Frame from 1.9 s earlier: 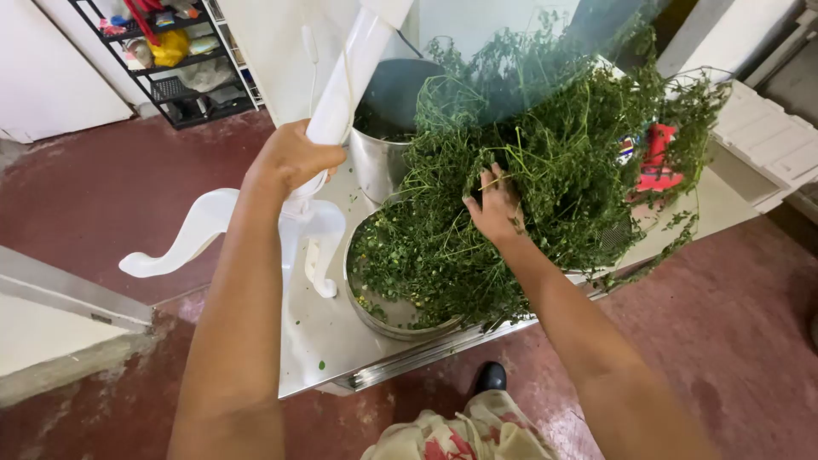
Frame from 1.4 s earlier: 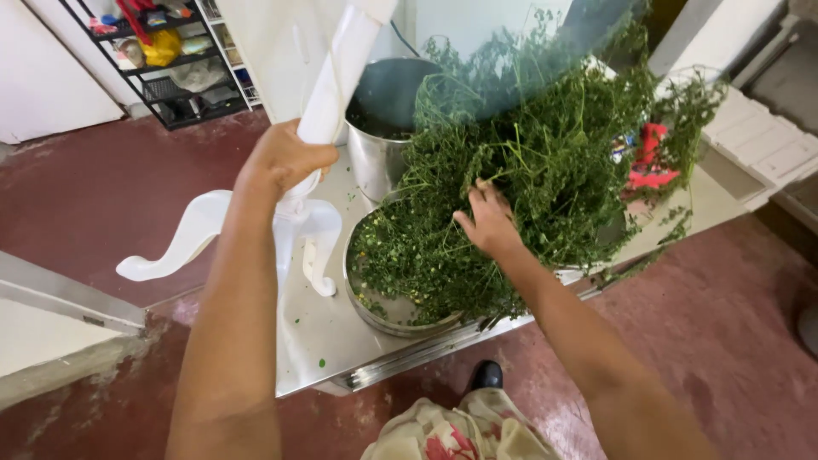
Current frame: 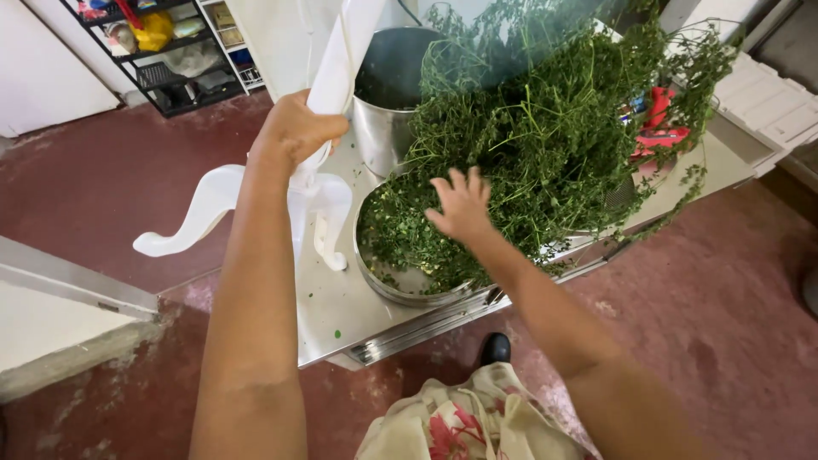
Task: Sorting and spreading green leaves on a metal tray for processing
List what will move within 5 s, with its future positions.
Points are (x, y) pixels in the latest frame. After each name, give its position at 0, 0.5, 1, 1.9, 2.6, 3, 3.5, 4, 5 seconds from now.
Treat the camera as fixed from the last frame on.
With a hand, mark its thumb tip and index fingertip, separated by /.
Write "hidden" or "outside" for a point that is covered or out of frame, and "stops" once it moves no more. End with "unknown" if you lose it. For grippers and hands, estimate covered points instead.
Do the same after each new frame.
white and blue pedestal fan: (337, 66) (332, 74) (324, 79) (336, 71) (298, 80) (272, 94) (266, 159) (290, 192) (312, 210)
left hand: (343, 128)/(334, 116) (332, 127)/(337, 124) (325, 130)/(325, 127) (329, 133)/(332, 129) (304, 132)/(311, 136) (280, 153)/(270, 141) (280, 221)/(269, 208) (296, 257)/(280, 244) (308, 274)/(297, 260)
right hand: (426, 211)/(435, 179) (477, 217)/(471, 215) (419, 258)/(443, 219) (429, 273)/(441, 244) (431, 275)/(441, 245) (429, 274)/(440, 245) (432, 263)/(440, 238) (432, 272)/(437, 249) (430, 272)/(433, 252)

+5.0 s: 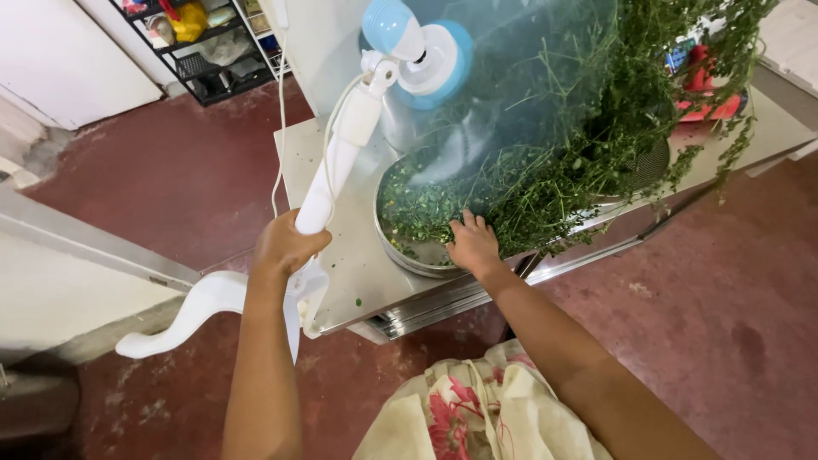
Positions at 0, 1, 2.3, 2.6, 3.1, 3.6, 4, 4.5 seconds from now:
white and blue pedestal fan: (330, 179) (308, 179) (319, 156) (320, 154) (322, 149) (308, 141) stops
bunch of leafy green branches: (569, 112) (569, 112) (564, 106) (572, 98) (578, 101) (578, 94) (572, 89) (565, 96)
left hand: (327, 239)/(317, 228) (312, 242)/(302, 235) (324, 220)/(310, 205) (324, 215)/(310, 199) (323, 207)/(309, 190) (316, 202)/(302, 190) (314, 205)/(300, 199) (318, 204)/(302, 197)
right hand: (449, 243)/(452, 225) (450, 243)/(453, 222) (519, 196)/(528, 160) (494, 197)/(504, 158) (514, 174)/(533, 152) (535, 153)/(558, 137) (535, 164)/(539, 138) (511, 166)/(519, 142)

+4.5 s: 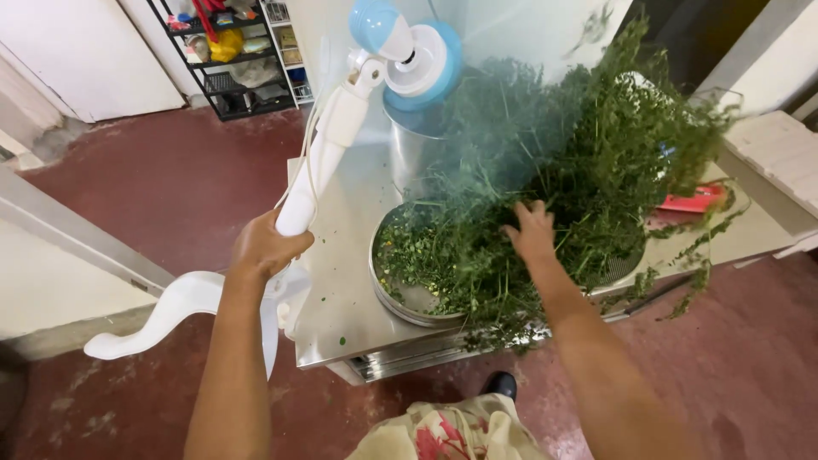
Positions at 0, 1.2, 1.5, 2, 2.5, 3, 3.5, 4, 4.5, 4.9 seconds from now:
white and blue pedestal fan: (314, 179) (311, 181) (307, 176) (304, 176) (307, 179) (320, 181) (324, 165) (318, 167) (314, 173) (321, 172)
bunch of leafy green branches: (562, 172) (569, 183) (555, 179) (519, 182) (523, 187) (525, 200) (528, 195) (521, 188) (529, 201) (518, 204)
left hand: (314, 242)/(301, 232) (314, 239)/(299, 230) (310, 235)/(294, 222) (309, 236)/(294, 224) (313, 241)/(293, 220) (321, 245)/(292, 228) (321, 227)/(300, 203) (315, 234)/(294, 210) (302, 232)/(291, 229) (308, 231)/(299, 225)
right hand: (505, 229)/(515, 207) (622, 197)/(644, 215) (611, 191)/(635, 216) (514, 216)/(522, 193) (515, 221)/(551, 189) (616, 326)/(615, 312) (594, 283)/(603, 268) (514, 225)/(538, 209) (605, 282)/(599, 270) (533, 276)/(551, 234)

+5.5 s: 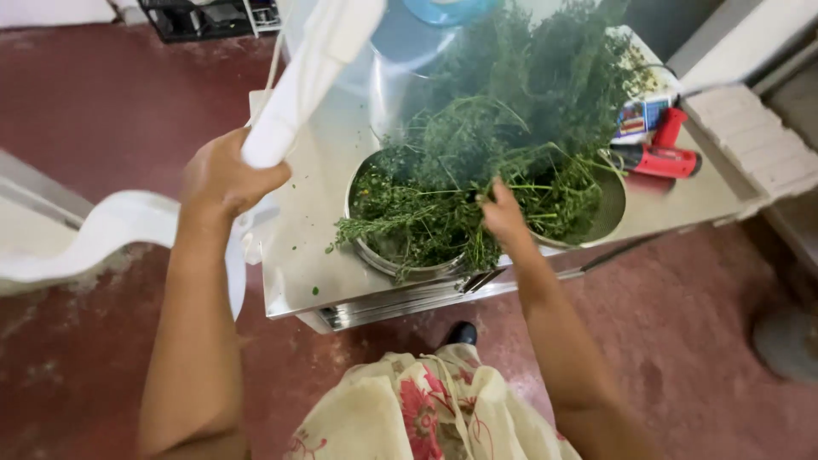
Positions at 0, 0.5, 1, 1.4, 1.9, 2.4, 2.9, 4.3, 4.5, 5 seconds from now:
white and blue pedestal fan: (295, 96) (311, 101) (310, 106) (304, 120) (336, 154) (353, 72) outside outside stops
left hand: (294, 170)/(267, 148) (289, 171)/(280, 143) (305, 175)/(281, 151) (305, 188)/(278, 169) (337, 213)/(307, 204) (366, 165)/(313, 145) (323, 84)/(294, 73) (297, 93)/(288, 83) (293, 89)/(285, 80) (290, 90)/(288, 76)
right hand: (476, 194)/(495, 179) (594, 213)/(645, 195) (458, 205)/(469, 157) (457, 211)/(481, 163) (459, 211)/(476, 164) (464, 212)/(479, 164) (464, 217)/(474, 169) (456, 213)/(475, 171) stops

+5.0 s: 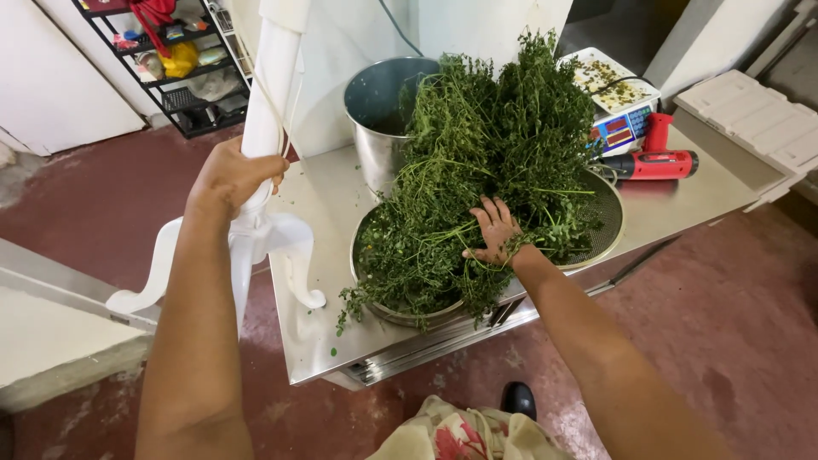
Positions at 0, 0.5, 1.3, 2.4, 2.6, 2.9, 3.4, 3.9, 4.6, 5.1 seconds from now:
bunch of leafy green branches: (483, 176) (482, 178) (490, 177) (487, 189) (483, 187) (479, 189) (504, 157) (469, 176) (461, 187) (481, 165)
right hand: (459, 254)/(471, 208) (460, 252)/(472, 208) (471, 223)/(468, 170) (558, 139)/(580, 141) (543, 145)/(554, 150) (547, 163)/(557, 163) (546, 158)/(544, 136) (487, 200)/(495, 159) (499, 160)/(515, 135) (537, 115)/(545, 83)

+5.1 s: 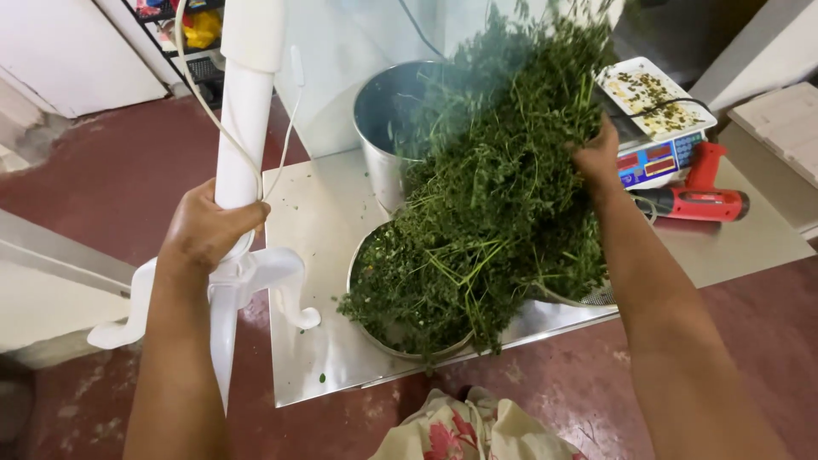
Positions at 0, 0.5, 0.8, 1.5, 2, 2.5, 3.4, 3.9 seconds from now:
white and blue pedestal fan: (243, 134) (244, 134) (254, 129) (246, 131) (254, 132) (259, 130) (286, 123) (286, 126)
bunch of leafy green branches: (492, 192) (529, 160) (477, 230) (469, 231) (471, 226) (481, 228) (471, 237) (472, 239)
left hand: (260, 217)/(251, 210) (260, 211)/(247, 216) (267, 208)/(255, 213) (262, 212)/(258, 211) (268, 209)/(262, 212) (274, 208)/(269, 208) (301, 202)/(282, 183) (297, 196)/(284, 183)
right hand: (560, 142)/(573, 109) (601, 144)/(635, 109) (515, 248)/(514, 206) (546, 235)/(553, 188) (539, 226)/(566, 197) (474, 263)/(484, 228) (498, 197)/(515, 177) (479, 199)/(494, 184)

